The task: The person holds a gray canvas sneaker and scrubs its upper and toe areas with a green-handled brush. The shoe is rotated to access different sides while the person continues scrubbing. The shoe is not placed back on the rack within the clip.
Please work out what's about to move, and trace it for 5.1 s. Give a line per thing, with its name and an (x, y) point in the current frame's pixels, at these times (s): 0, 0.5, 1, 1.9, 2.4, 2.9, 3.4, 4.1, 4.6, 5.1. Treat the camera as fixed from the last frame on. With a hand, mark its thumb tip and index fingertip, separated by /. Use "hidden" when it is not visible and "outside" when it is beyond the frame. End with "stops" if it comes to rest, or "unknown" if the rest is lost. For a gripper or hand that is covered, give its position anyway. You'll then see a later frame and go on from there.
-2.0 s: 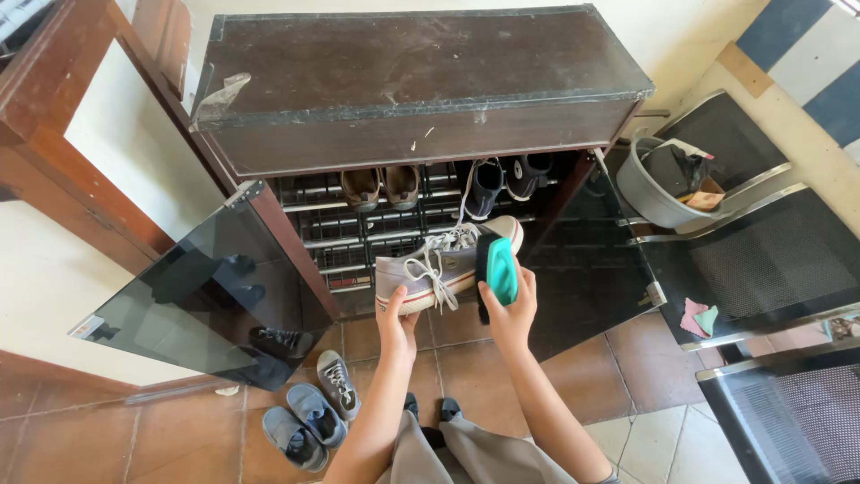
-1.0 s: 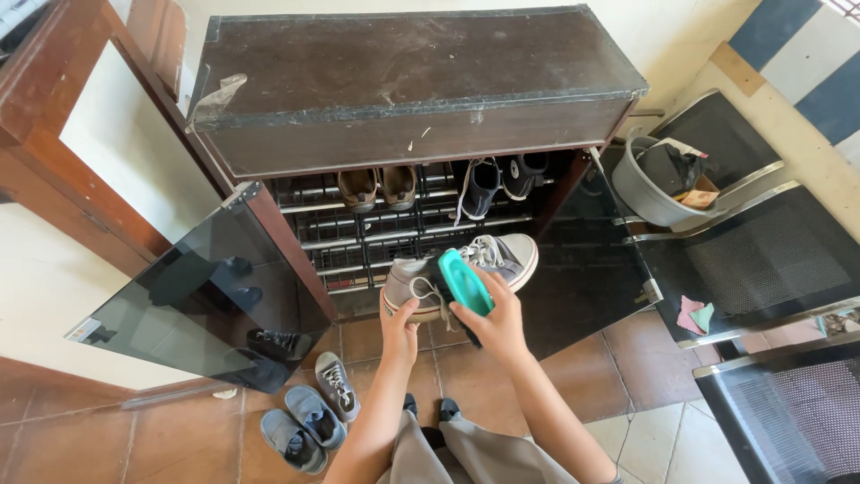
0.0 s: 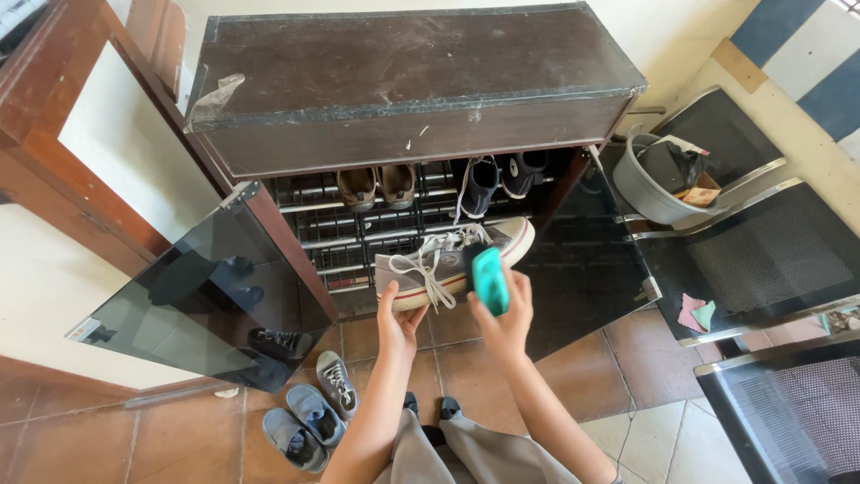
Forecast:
green-handled scrub brush: (486, 280) (517, 268) (478, 280) (471, 289) (482, 276) (456, 288) (455, 290) (445, 304) (454, 303) (483, 286)
left hand: (394, 283)/(402, 285) (393, 284)/(397, 284) (416, 297)/(397, 278) (425, 299)/(408, 280) (420, 301)/(402, 282) (413, 301)/(397, 283) (412, 304)/(400, 285) (400, 290)/(402, 279) stops
right hand: (472, 296)/(501, 263) (499, 280)/(528, 251) (463, 296)/(486, 259) (456, 309)/(476, 266) (469, 291)/(491, 249) (440, 309)/(460, 263) (440, 315)/(456, 274) (433, 325)/(452, 279) (445, 322)/(465, 282) (465, 303)/(494, 266)

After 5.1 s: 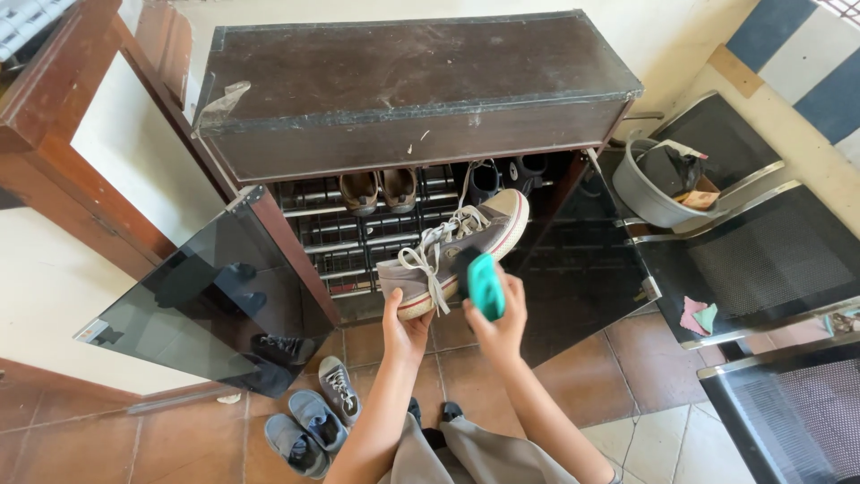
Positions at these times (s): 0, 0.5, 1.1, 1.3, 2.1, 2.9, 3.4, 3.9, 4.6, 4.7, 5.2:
gray canvas sneaker with white laces: (451, 253) (453, 257) (457, 262) (456, 263) (445, 248) (439, 243) (444, 241) (439, 230) (438, 220) (435, 220) (434, 226)
green-handled scrub brush: (482, 285) (487, 276) (472, 283) (483, 277) (462, 261) (454, 251) (443, 263) (450, 249) (445, 242) (436, 252) (456, 235)
left hand: (396, 286)/(408, 285) (410, 294)/(402, 278) (420, 298)/(404, 277) (423, 298)/(405, 277) (411, 280)/(397, 264) (402, 277)/(389, 259) (403, 277)/(392, 258) (403, 267)/(387, 249) (390, 259)/(394, 252) (383, 255)/(391, 250) (394, 266)/(387, 247)
right hand: (465, 302)/(493, 265) (470, 293)/(498, 255) (460, 304)/(477, 257) (470, 298)/(490, 254) (448, 279)/(464, 240) (441, 268)/(457, 234) (430, 283)/(442, 246) (437, 265)/(453, 236) (431, 259)/(451, 224) (424, 268)/(442, 231) (441, 249)/(467, 216)

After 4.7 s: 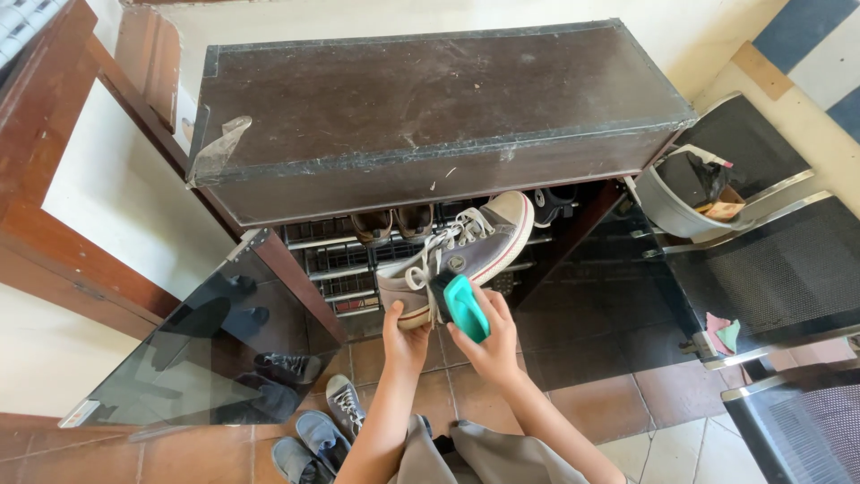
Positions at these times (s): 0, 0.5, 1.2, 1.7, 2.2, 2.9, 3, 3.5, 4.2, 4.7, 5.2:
gray canvas sneaker with white laces: (456, 258) (453, 265) (446, 262) (412, 269) (426, 277) (423, 274) (423, 281) (417, 278) (411, 278) (395, 273) (387, 273)
green-handled scrub brush: (462, 308) (485, 287) (453, 323) (462, 309) (479, 299) (477, 308) (481, 301) (472, 307) (468, 302) (463, 306) (463, 308)
left hand: (399, 299)/(408, 291) (411, 310)/(402, 287) (395, 301)/(410, 292) (427, 321)/(415, 292) (430, 329)/(424, 303) (429, 320)/(410, 284) (437, 322)/(413, 289) (427, 317)/(406, 287) (422, 316)/(408, 288) (417, 307)/(392, 281) (413, 303)/(379, 285)
right hand: (449, 326)/(470, 285) (468, 304)/(496, 267) (446, 344)/(449, 299) (451, 329)/(465, 291) (467, 302)/(487, 271) (466, 310)/(482, 280) (471, 304)/(486, 275) (461, 309)/(477, 276) (459, 301)/(475, 271) (456, 311)/(468, 278) (455, 311)/(463, 280)

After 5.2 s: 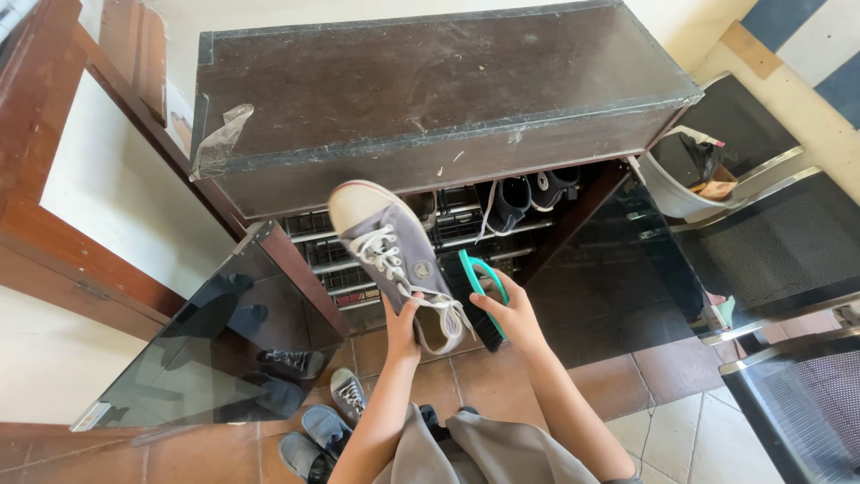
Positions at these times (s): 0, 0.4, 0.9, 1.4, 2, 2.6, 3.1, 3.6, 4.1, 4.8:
gray canvas sneaker with white laces: (398, 263) (391, 266) (379, 262) (383, 260) (375, 259) (381, 259) (389, 260) (392, 260) (415, 263) (440, 280)
left hand: (426, 292)/(390, 275) (421, 289)/(385, 278) (407, 282)/(371, 276) (416, 287)/(379, 277) (414, 285)/(367, 283) (420, 285)/(369, 284) (421, 285)/(376, 278) (424, 286)/(381, 275) (441, 283)/(404, 268) (443, 292)/(445, 291)
right hand: (470, 298)/(476, 267) (474, 301)/(479, 271) (469, 310)/(472, 279) (467, 313)/(470, 278) (464, 316)/(465, 281) (465, 310)/(469, 274) (463, 313)/(469, 276) (463, 312)/(466, 277) (469, 300)/(477, 273) (479, 295)/(493, 277)

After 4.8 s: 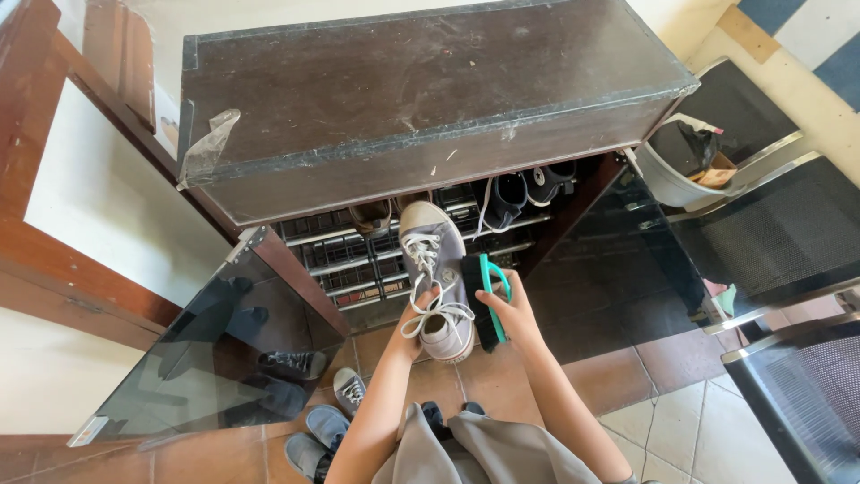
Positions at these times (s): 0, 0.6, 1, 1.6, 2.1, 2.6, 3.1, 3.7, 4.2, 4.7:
gray canvas sneaker with white laces: (437, 280) (430, 271) (440, 275) (399, 269) (394, 268) (390, 268) (389, 266) (394, 273) (398, 276) (396, 279)
green-handled scrub brush: (488, 297) (491, 302) (494, 298) (491, 306) (491, 303) (493, 303) (497, 298) (508, 295) stops
left hand: (440, 292)/(442, 291) (443, 281)/(437, 277) (429, 272)/(443, 275) (401, 272)/(404, 277) (390, 276)/(401, 272) (384, 286)/(396, 279) (395, 282)/(390, 280) (411, 288)/(399, 285) (407, 285)/(406, 280) (414, 288)/(410, 282)
right hand: (477, 294)/(490, 275) (480, 299)/(491, 278) (485, 294)/(495, 275) (478, 305)/(488, 283) (480, 301)/(490, 279) (482, 303)/(492, 279) (487, 295)/(496, 273) (499, 287)/(509, 269) (505, 288)/(516, 269) (502, 287)/(517, 266)

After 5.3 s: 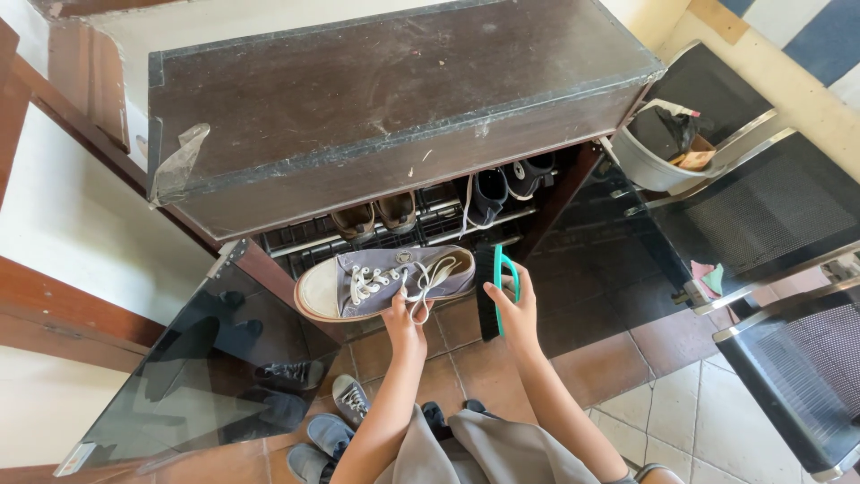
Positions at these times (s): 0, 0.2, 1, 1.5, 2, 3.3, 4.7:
gray canvas sneaker with white laces: (384, 282) (383, 283) (387, 279) (397, 280) (396, 281) (408, 285) (403, 279)
green-handled scrub brush: (497, 289) (497, 293) (503, 286) (506, 283) (504, 286) (513, 268) (484, 280)
left hand: (406, 293)/(400, 286) (403, 291)/(397, 283) (403, 291)/(390, 285) (389, 286)/(389, 283) (397, 286)/(394, 282) (415, 294)/(413, 293) (409, 284)/(409, 291)
right hand: (488, 285)/(503, 264) (490, 287)/(502, 269) (494, 281)/(505, 260) (496, 278)/(512, 258) (497, 280)/(516, 263) (498, 268)/(534, 244) (464, 288)/(501, 253)

